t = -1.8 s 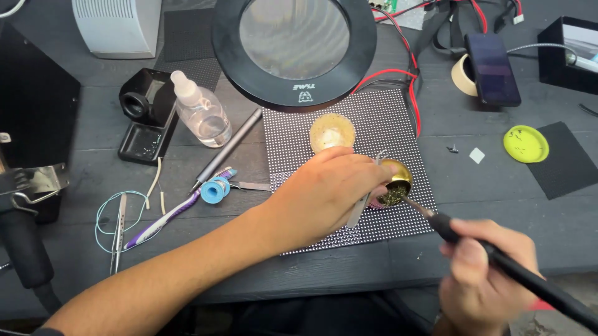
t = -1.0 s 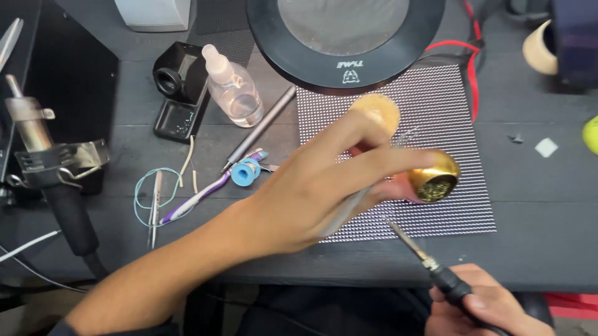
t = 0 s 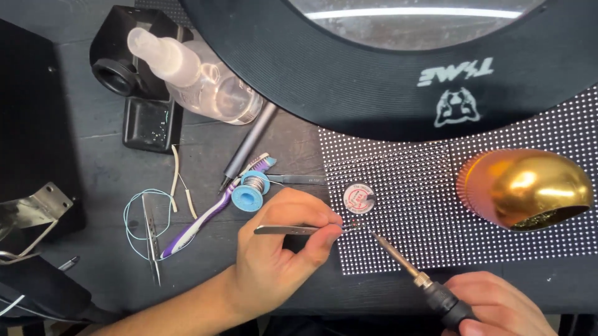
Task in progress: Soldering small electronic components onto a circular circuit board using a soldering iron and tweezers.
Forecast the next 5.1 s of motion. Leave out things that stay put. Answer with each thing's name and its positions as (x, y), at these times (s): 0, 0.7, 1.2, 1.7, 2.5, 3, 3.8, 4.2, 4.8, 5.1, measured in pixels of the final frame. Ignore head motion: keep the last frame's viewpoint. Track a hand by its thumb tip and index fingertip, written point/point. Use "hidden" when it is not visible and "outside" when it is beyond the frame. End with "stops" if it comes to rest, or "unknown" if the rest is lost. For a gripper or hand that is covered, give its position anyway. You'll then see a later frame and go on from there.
black-handled soldering iron: (452, 311) (442, 307) (438, 305) (442, 307) (442, 306) (434, 303) (437, 307) (436, 304) stops
right hand: (462, 325)/(442, 322) (448, 322)/(441, 308) (449, 322)/(439, 305) (461, 319)/(436, 295) (449, 315)/(429, 311) (454, 330)/(430, 308) outside/(428, 302) (455, 321)/(430, 299) outside/(426, 318) outside/(420, 318)

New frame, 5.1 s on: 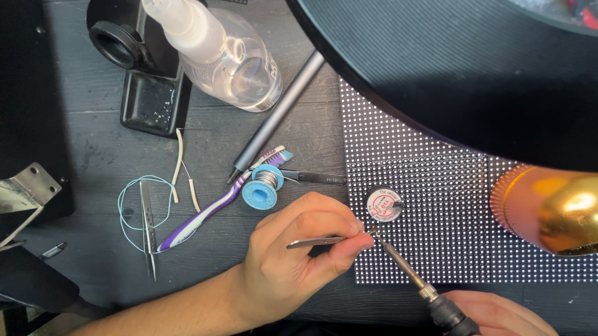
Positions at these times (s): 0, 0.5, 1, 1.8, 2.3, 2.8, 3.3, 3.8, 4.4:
black-handled soldering iron: (454, 319) (454, 319) (455, 319) outside outside outside outside outside (506, 326)
curved metal tweezers: (328, 240) (328, 240) (329, 240) (334, 253) outside hidden outside outside (340, 230)
left hand: (367, 242)/(352, 229) (367, 243)/(352, 228) (367, 243)/(353, 227) (375, 263)/(361, 243) outside unknown
right hand: outside/(441, 334) outside outside/(441, 330) outside outside outside outside outside outside/(494, 322)

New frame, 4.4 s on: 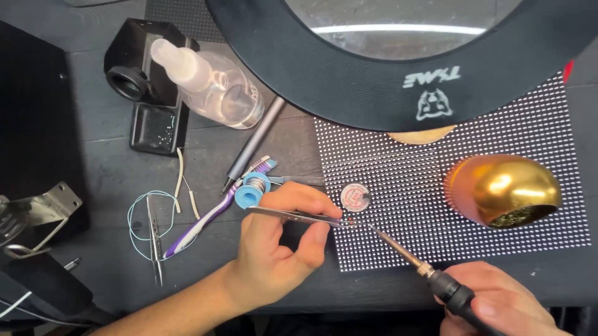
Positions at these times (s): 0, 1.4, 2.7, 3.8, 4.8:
black-handled soldering iron: (460, 299) (431, 297) (431, 298) (425, 294) (427, 294)
left hand: (322, 223)/(318, 209) (330, 212)/(325, 203) (327, 210)/(319, 203) stops
right hand: (482, 311)/(451, 297) (454, 305)/(433, 302) (432, 320)/(425, 313) (426, 321)/(417, 314) (428, 326)/(418, 313)

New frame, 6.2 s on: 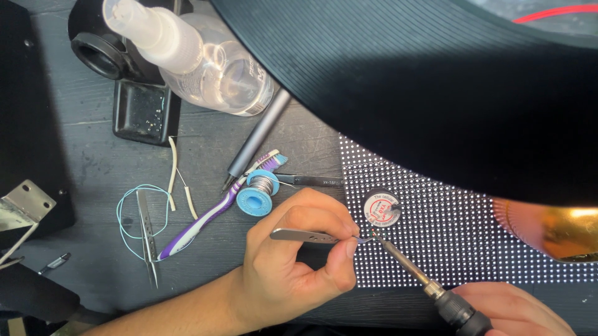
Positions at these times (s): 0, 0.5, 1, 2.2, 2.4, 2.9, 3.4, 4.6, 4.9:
right hand: outside outside outside outside outside outside/(454, 329) outside/(451, 318) (466, 318)/(440, 321) (463, 319)/(437, 319)

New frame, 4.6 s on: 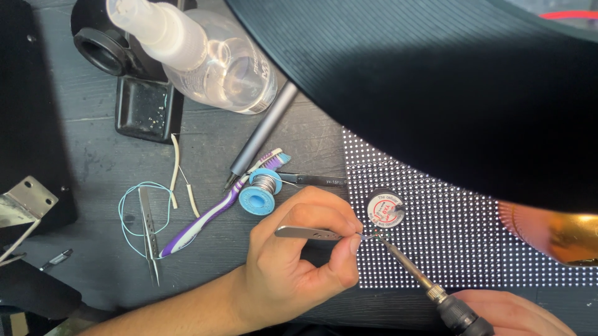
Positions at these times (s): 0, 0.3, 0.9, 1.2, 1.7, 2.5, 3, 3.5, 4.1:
right hand: (465, 320)/(440, 323) (463, 321)/(436, 320) (467, 317)/(438, 318) (463, 326)/(445, 329) outside/(461, 332) (469, 334)/(449, 320) outside/(457, 322) outside/(453, 318) outside/(454, 316)

